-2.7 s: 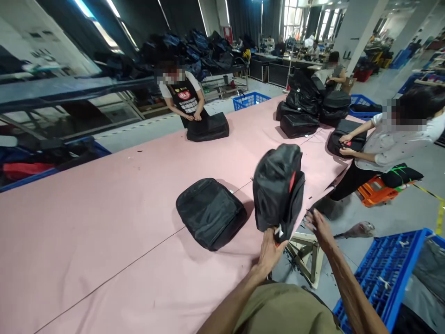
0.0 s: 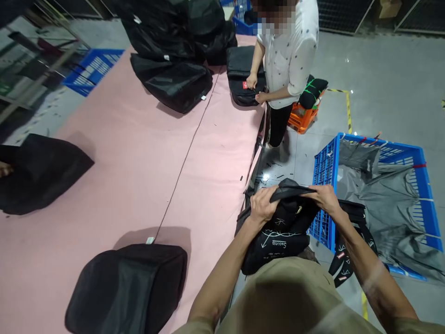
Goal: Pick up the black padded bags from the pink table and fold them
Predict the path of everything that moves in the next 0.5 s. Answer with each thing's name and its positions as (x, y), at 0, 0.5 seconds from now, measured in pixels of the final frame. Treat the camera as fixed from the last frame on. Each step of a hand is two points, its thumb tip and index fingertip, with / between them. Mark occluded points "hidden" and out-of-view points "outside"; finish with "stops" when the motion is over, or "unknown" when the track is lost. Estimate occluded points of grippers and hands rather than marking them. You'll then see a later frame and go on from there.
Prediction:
left hand: (277, 195)/(279, 188) (271, 186)/(271, 196)
right hand: (302, 191)/(310, 200) (285, 172)/(293, 184)

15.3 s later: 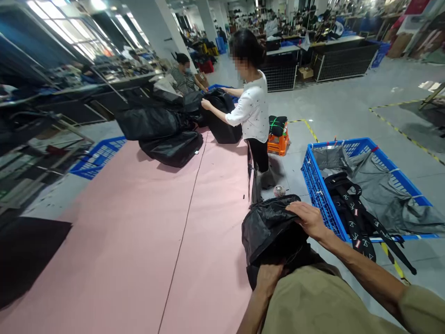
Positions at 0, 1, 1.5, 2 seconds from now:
black padded backpack: (275, 237) hidden hidden (284, 212)

